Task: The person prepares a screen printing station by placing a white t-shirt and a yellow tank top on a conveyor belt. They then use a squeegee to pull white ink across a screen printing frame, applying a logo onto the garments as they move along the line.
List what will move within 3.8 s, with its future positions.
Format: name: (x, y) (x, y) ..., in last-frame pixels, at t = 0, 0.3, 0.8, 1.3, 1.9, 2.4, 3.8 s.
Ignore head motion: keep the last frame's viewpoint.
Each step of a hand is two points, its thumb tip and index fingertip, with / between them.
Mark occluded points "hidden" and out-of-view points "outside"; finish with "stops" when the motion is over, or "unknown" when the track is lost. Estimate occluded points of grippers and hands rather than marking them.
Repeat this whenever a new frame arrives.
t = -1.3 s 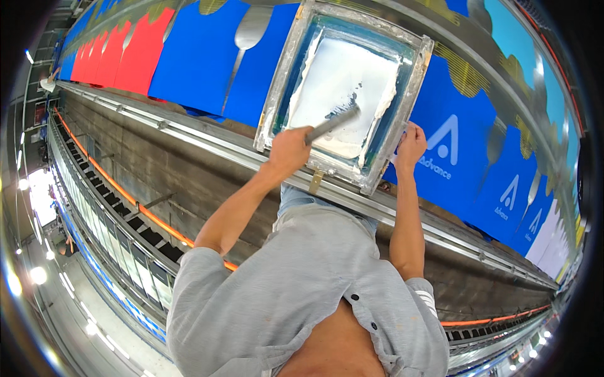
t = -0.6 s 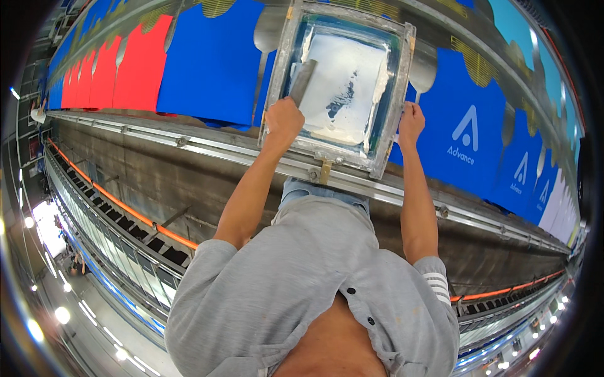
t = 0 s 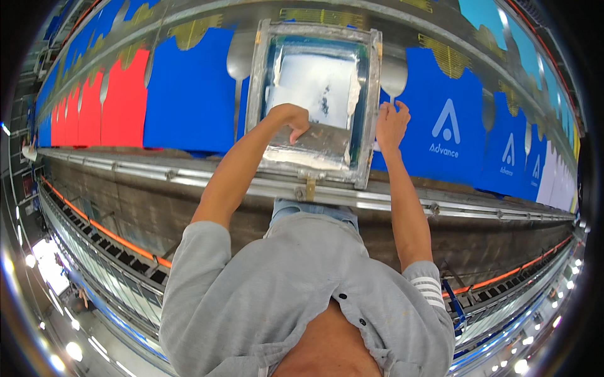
metal screen printing frame: (314, 104) (314, 104) (314, 104) (314, 104) (319, 109) (315, 103) (210, 100)
gray squeegee: (315, 138) (325, 69) (315, 106) (320, 155) (323, 48) (305, 161) (196, 145)
left hand: (290, 135)/(295, 129) (302, 67)/(308, 63) (293, 108)/(300, 103) (301, 155)/(308, 146) (306, 52)/(313, 46) (293, 166)/(303, 153) (183, 147)/(191, 140)
right hand: (379, 107)/(380, 104) (345, 72)/(342, 69) (337, 110)/(336, 109) (349, 130)/(358, 118) (382, 118)/(382, 120) (382, 105)/(386, 106) (237, 97)/(243, 95)

